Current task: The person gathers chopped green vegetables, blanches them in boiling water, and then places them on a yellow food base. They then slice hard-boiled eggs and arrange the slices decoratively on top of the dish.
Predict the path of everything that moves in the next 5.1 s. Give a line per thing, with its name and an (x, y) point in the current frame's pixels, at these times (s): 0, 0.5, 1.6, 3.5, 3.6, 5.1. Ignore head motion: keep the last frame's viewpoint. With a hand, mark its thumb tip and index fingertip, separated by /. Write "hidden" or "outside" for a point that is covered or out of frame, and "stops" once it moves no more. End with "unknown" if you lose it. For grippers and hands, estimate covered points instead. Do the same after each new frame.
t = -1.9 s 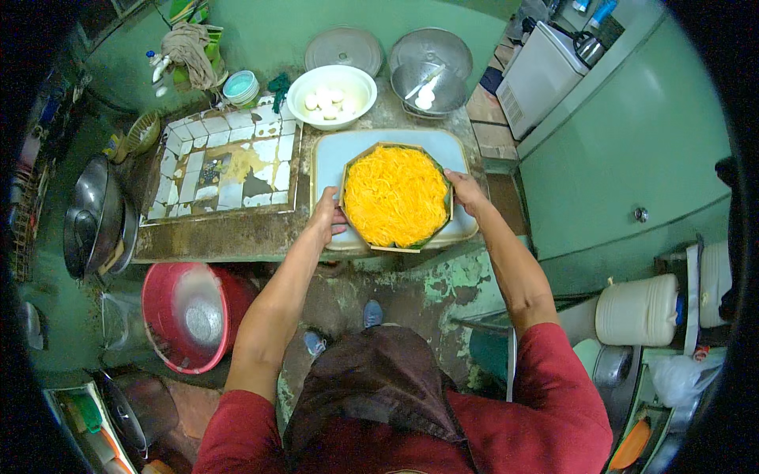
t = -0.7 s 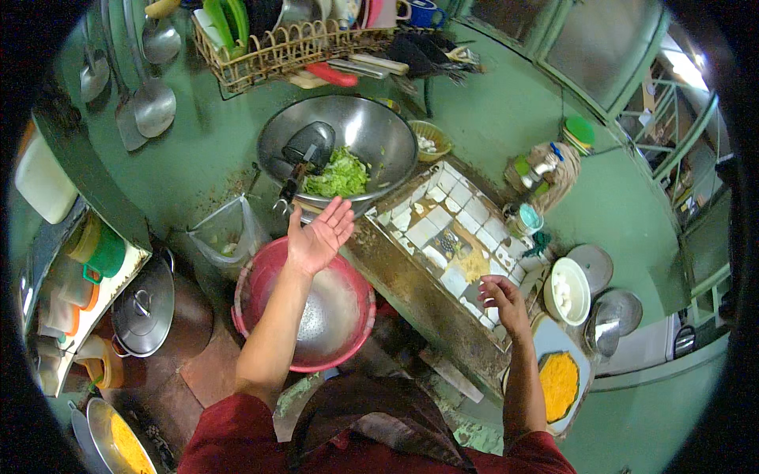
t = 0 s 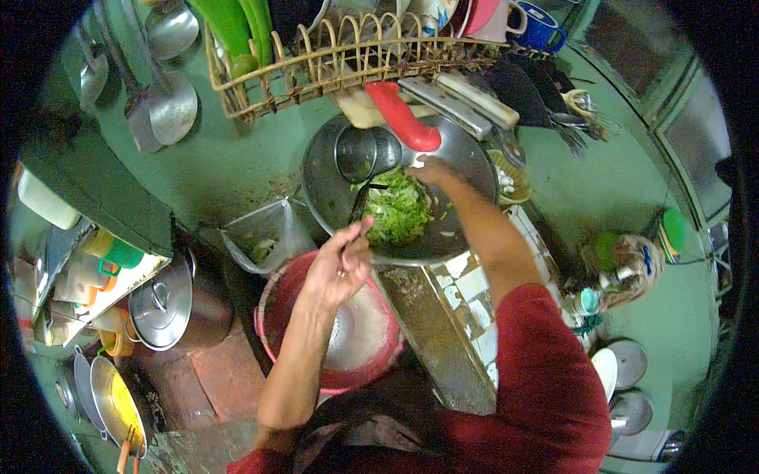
black-handled mesh strainer: (366, 158) (393, 136) (365, 128) (353, 126) stops
left hand: (350, 222)/(370, 219) (337, 233)/(337, 221) (338, 242)/(341, 235) (336, 236)/(337, 231) stops
right hand: (402, 174)/(413, 160) (414, 190)/(400, 177) (406, 230)/(416, 199) (429, 200)/(421, 175) (418, 212)/(405, 186) (404, 253)/(392, 231)

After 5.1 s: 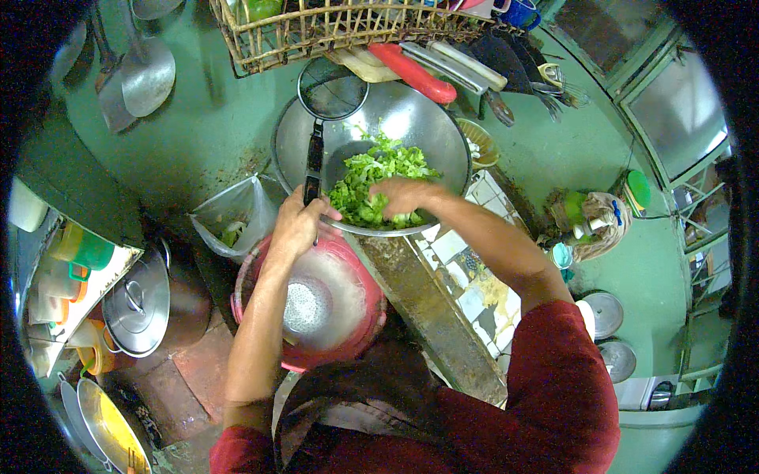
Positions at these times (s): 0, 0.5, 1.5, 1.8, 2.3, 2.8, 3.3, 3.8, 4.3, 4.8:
black-handled mesh strainer: (331, 92) (335, 92) (353, 141) (357, 145) (364, 170) (384, 466) outside outside hidden hidden
portion of chopped green vegetables: (377, 184) (372, 184) (349, 146) (354, 153) (354, 175) (381, 467) outside outside hidden hidden
left hand: (322, 200)/(323, 196) (323, 199)/(322, 196) (322, 209)/(329, 213) (314, 229)/(329, 229) (333, 297)/(337, 283) outside outside outside unknown
right hand: (386, 217)/(370, 197) (411, 189)/(399, 164) (370, 112)/(374, 97) (411, 136)/(415, 120) (384, 187)/(387, 184) (372, 273)/(371, 250) (269, 451)/(248, 446) outside unknown

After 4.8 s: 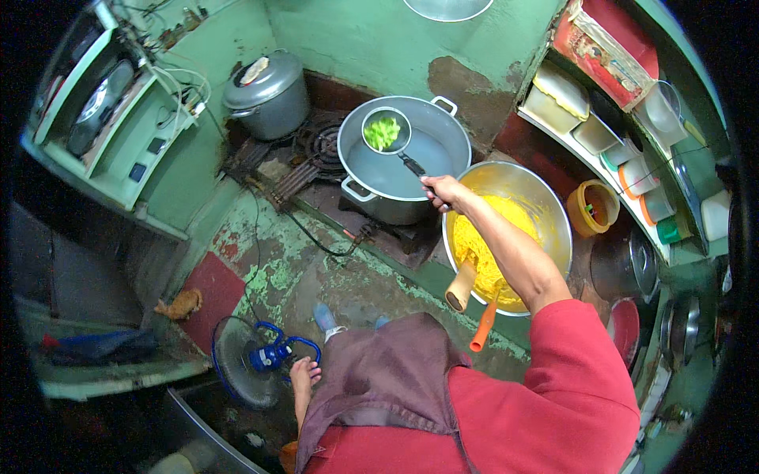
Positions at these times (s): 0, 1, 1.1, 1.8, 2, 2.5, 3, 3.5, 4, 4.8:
black-handled mesh strainer: (388, 133) (411, 154) (414, 157) (401, 145) (404, 144) (417, 153) (394, 149) (388, 159) (399, 143) (411, 169)
portion of chopped green vegetables: (382, 133) (406, 154) (410, 157) (397, 146) (403, 145) (421, 152) (414, 150) (406, 148) (397, 145) (407, 171)
left hand: (306, 358)/(309, 357) (271, 182)/(271, 196) (278, 189)/(279, 198) (264, 198)/(275, 214) (274, 196)/(285, 214) (263, 235)/(268, 239) (284, 212)/(288, 218) (280, 231)/(274, 240) (270, 197)/(273, 212) (291, 206)/(293, 220)
right hand: (420, 179)/(425, 191) (423, 190)/(426, 201) (425, 193)/(429, 202) (390, 184)/(384, 188) (396, 183)/(390, 189) (412, 185)/(415, 192) (403, 179)/(399, 181) (396, 189)/(397, 198) (397, 181)/(391, 187) (406, 212)/(400, 221)

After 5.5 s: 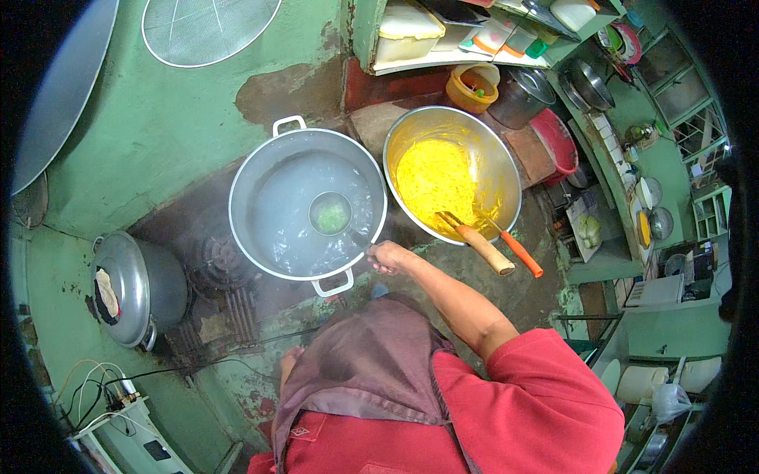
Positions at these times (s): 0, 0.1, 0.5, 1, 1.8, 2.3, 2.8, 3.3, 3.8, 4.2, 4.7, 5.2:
black-handled mesh strainer: (331, 214) (330, 219) (311, 200) (317, 192) (320, 221) (328, 225) stops
portion of chopped green vegetables: (332, 218) (330, 223) (312, 204) (322, 195) (323, 219) (332, 229) stops
left hand: (299, 344)/(300, 341) (297, 344)/(300, 344) (272, 338)/(286, 341) (309, 362)/(313, 359) (331, 379)/(334, 376) (330, 400)/(333, 395) (323, 388)/(337, 389) (333, 384)/(338, 382) (340, 381)/(342, 377) (346, 379)/(347, 377) stops
right hand: (366, 252)/(369, 261) (365, 253)/(367, 262) (349, 235)/(350, 245) (354, 207)/(361, 214) (348, 218)/(359, 220) (364, 243)/(369, 252) (359, 244)/(362, 253) (353, 249)/(355, 257) (362, 249)/(366, 256) stops

